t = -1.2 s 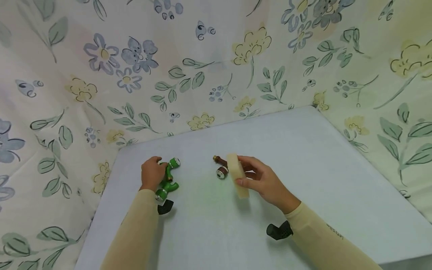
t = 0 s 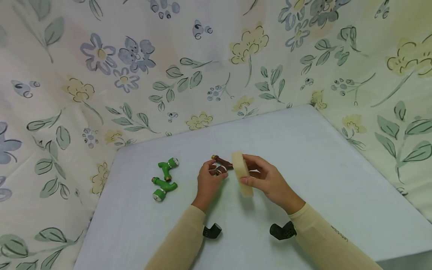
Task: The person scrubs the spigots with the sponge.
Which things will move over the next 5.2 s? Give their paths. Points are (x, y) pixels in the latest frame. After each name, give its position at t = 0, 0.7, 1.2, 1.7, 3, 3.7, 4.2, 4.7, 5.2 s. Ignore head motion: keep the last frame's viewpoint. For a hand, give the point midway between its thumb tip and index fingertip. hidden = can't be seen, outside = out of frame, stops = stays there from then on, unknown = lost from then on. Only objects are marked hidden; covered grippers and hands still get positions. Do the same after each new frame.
pale yellow sponge: (242, 174) (241, 173) (226, 177) (230, 174) (225, 181) (230, 176) (233, 172) (224, 183) (225, 180)
left hand: (220, 167) (208, 153) (208, 154) (213, 163) (210, 160) (212, 165) (214, 166) (208, 160) (203, 156)
right hand: (241, 168) (239, 168) (224, 172) (227, 168) (223, 177) (227, 171) (231, 167) (222, 178) (222, 175)

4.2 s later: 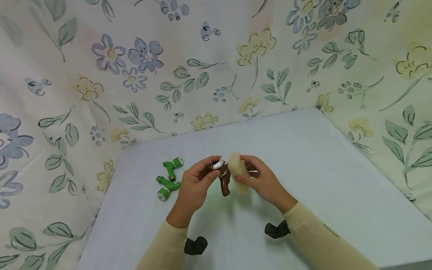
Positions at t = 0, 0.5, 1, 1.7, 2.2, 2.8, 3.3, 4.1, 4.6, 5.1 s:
brown spigot: (223, 175) (216, 164) (214, 166) (222, 165) (225, 169) (223, 168) (221, 165) (223, 166) (226, 168) (226, 169)
pale yellow sponge: (238, 173) (229, 183) (230, 180) (237, 174) (241, 166) (238, 171) (238, 175) (240, 173) (241, 169) (243, 168)
left hand: (219, 166) (213, 160) (208, 156) (212, 163) (215, 167) (215, 166) (213, 163) (214, 164) (217, 166) (218, 167)
right hand: (236, 167) (227, 179) (228, 175) (235, 168) (239, 161) (236, 166) (236, 169) (237, 167) (239, 163) (240, 163)

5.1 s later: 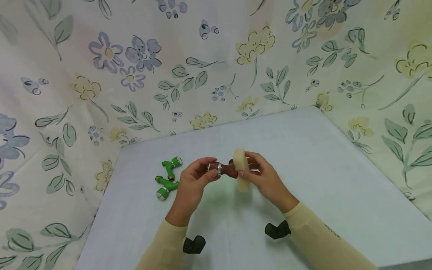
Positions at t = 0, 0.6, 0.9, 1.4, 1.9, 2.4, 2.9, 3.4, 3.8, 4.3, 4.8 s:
left hand: (217, 166) (215, 165) (212, 163) (212, 164) (215, 166) (217, 164) (215, 163) (222, 169) (228, 174) stops

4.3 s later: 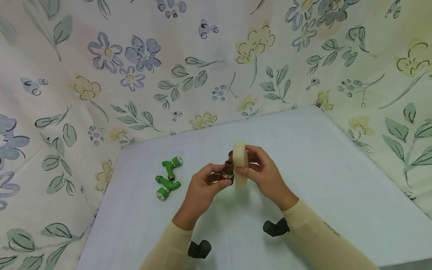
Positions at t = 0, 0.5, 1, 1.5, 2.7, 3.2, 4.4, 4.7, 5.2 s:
brown spigot: (229, 166) (228, 166) (222, 162) (227, 165) (222, 163) (224, 167) (220, 159) (217, 158) (222, 160)
pale yellow sponge: (240, 164) (239, 166) (232, 172) (238, 166) (233, 173) (235, 170) (231, 175) (231, 175) (234, 177)
left hand: (229, 176) (228, 175) (225, 173) (228, 175) (226, 175) (227, 178) (224, 169) stops
right hand: (239, 158) (237, 162) (230, 167) (236, 160) (231, 167) (233, 163) (230, 170) stops

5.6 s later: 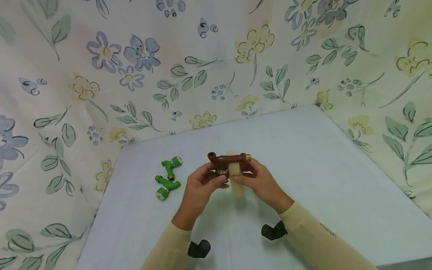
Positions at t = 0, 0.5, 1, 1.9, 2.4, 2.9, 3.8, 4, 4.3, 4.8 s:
brown spigot: (224, 161) (219, 160) (222, 161) (214, 161) (216, 164) (221, 167) (214, 167) (214, 166) stops
left hand: (224, 170) (220, 167) (223, 170) (216, 166) (223, 172) (227, 175) (216, 166) (213, 164) stops
right hand: (232, 169) (230, 174) (230, 170) (226, 176) (229, 172) (232, 168) stops

